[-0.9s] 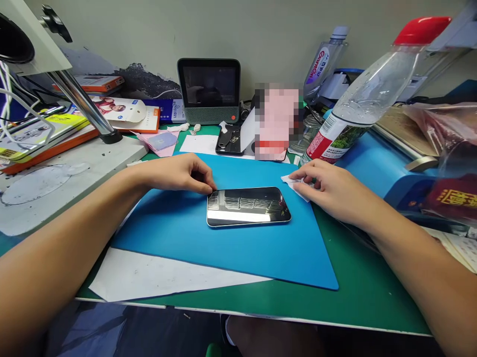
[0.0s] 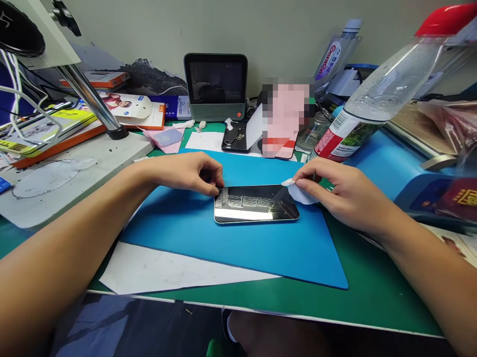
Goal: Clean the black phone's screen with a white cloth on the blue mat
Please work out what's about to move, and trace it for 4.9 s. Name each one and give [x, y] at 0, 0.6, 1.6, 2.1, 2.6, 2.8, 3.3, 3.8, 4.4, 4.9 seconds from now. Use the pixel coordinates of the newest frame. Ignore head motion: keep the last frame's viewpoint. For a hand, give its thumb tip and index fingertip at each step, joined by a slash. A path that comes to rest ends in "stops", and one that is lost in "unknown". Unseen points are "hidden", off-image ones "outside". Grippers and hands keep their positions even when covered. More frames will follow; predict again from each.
white cloth: [300, 191] [300, 182] [286, 202] [260, 202] [246, 199] [238, 201] [236, 209] [250, 208] [257, 207] [261, 201]
black smartphone: [256, 204] [256, 204] [256, 204] [256, 204] [256, 204] [256, 204] [258, 204] [262, 206] [265, 206] [266, 205]
clear glass screen protector: [256, 203] [256, 203] [256, 203] [256, 203] [256, 203] [256, 203] [258, 203] [261, 205] [265, 205] [266, 205]
left hand: [218, 193]/[218, 191] [221, 206]/[220, 189] [227, 206]/[225, 190] [233, 201]/[240, 185] [236, 191]/[241, 196] [234, 194]/[235, 199] [236, 204]/[229, 206] [249, 210]/[255, 213] [248, 212]/[257, 218] [250, 207]/[257, 213]
right hand: [299, 179]/[294, 184] [301, 169]/[299, 172] [288, 195]/[280, 196] [270, 238]/[252, 206] [297, 188]/[277, 178] [297, 186]/[277, 178] [293, 186]/[276, 178] [298, 184]/[279, 177] [300, 183]/[282, 178] [290, 190]/[277, 183]

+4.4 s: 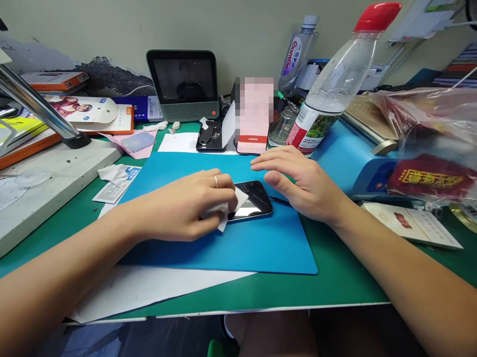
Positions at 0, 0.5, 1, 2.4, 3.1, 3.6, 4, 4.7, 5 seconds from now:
white cloth: [230, 205] [233, 198] [233, 200] [240, 207] [248, 213] [255, 200] [255, 208] [247, 205] [244, 214]
left hand: [220, 211]/[230, 216] [221, 206]/[230, 211] [219, 213]/[233, 211] [232, 216]/[242, 217] [240, 221]/[253, 219] [243, 217]/[256, 208] [243, 213]/[254, 205] [238, 206]/[250, 207] [237, 229]/[253, 221]
right hand: [264, 177]/[250, 174] [258, 185]/[247, 179] [258, 217]/[241, 183] [247, 221]/[235, 162] [262, 222]/[242, 175] [260, 222]/[241, 169] [260, 222]/[241, 166] [262, 222]/[242, 165] [266, 221]/[243, 167]

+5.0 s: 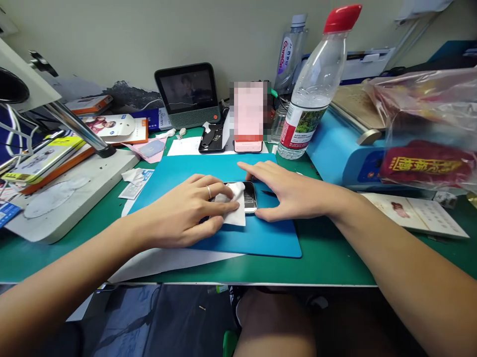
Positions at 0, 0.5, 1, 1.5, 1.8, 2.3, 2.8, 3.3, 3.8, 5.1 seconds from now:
white cloth: [233, 204] [232, 203] [241, 206] [244, 208] [235, 208] [244, 193] [204, 196] [217, 194] [195, 198] [192, 191]
left hand: [226, 216]/[243, 210] [220, 215]/[241, 206] [228, 218]/[251, 209] [227, 222]/[252, 211] [224, 221]/[249, 210] [230, 196]/[250, 190] [185, 199]/[214, 193] [205, 208]/[228, 196] [191, 236]/[208, 202] [198, 229]/[205, 191]
right hand: [255, 211]/[235, 164] [259, 195]/[237, 166] [257, 175]/[238, 163] [255, 175]/[238, 163] [254, 174]/[238, 162] [254, 174]/[237, 162] [253, 175]/[238, 163] [252, 174]/[237, 164] [253, 175]/[236, 165] [250, 218]/[234, 168]

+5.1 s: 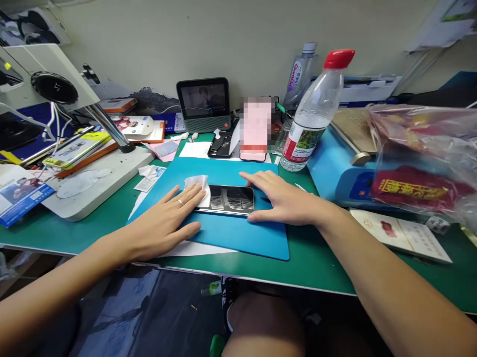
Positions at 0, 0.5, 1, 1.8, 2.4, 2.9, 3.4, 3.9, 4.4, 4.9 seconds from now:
white cloth: [198, 190] [243, 191] [193, 192] [198, 185] [181, 178] [185, 172] stops
left hand: [198, 224]/[208, 192] [260, 237]/[257, 197] [200, 222]/[205, 191] [199, 204]/[209, 196] [186, 170]/[195, 172] [186, 210]/[193, 186] [184, 206]/[190, 185] [186, 208]/[190, 185] stops
right hand: [245, 220]/[236, 174] [244, 217]/[241, 165] [244, 218]/[240, 165] [244, 218]/[238, 174] [225, 198]/[223, 178] [161, 205]/[192, 185] [170, 187]/[188, 183] [166, 188]/[190, 186] [172, 181]/[190, 184] [169, 190]/[190, 187]

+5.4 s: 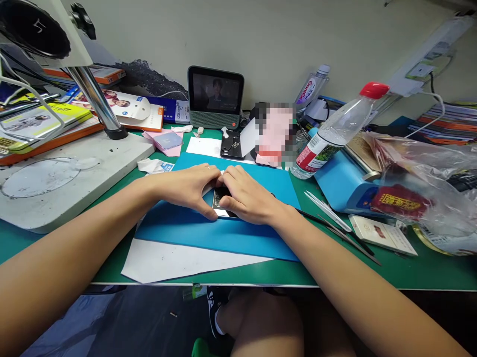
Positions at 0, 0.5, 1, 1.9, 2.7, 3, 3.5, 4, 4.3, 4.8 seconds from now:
clear glass screen protector: [239, 202] [239, 202] [240, 202] [246, 203] [243, 202] [243, 203] [244, 202] [245, 199] [246, 187] [246, 179]
left hand: [217, 217]/[213, 191] [215, 216]/[213, 189] [216, 215]/[211, 189] [217, 212]/[219, 188] [219, 211]/[221, 188] [220, 212]/[221, 189] [218, 212]/[221, 188] [224, 206]/[222, 189] [231, 181]/[223, 190] [228, 165]/[222, 183]
right hand: [215, 203]/[219, 194] [221, 198]/[218, 192] [224, 197]/[218, 190] [270, 179]/[254, 178] [283, 203]/[264, 188] [280, 198]/[265, 188] [279, 194]/[266, 189] [276, 187]/[265, 187] [292, 179]/[266, 185] [295, 170]/[267, 168]

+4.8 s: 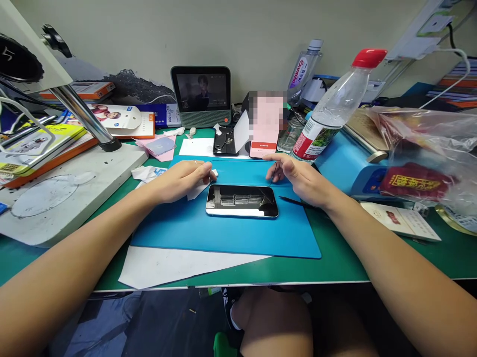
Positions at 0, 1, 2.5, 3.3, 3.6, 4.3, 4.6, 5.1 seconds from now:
white cloth: [201, 184] [221, 190] [242, 196] [190, 217] [233, 225] [249, 201] [207, 194] [240, 213]
left hand: [214, 163]/[215, 182] [219, 196]/[214, 199] [223, 185]/[230, 182] [201, 166]/[202, 174] [205, 174]/[203, 180] [209, 178]/[206, 184] [208, 171]/[204, 183] [211, 174]/[205, 185]
right hand: [284, 160]/[260, 160] [268, 170]/[256, 159] [263, 215]/[238, 187] [182, 318]/[196, 214] [240, 290]/[239, 217] [224, 230]/[245, 191] [169, 231]/[209, 185] [221, 260]/[238, 205]

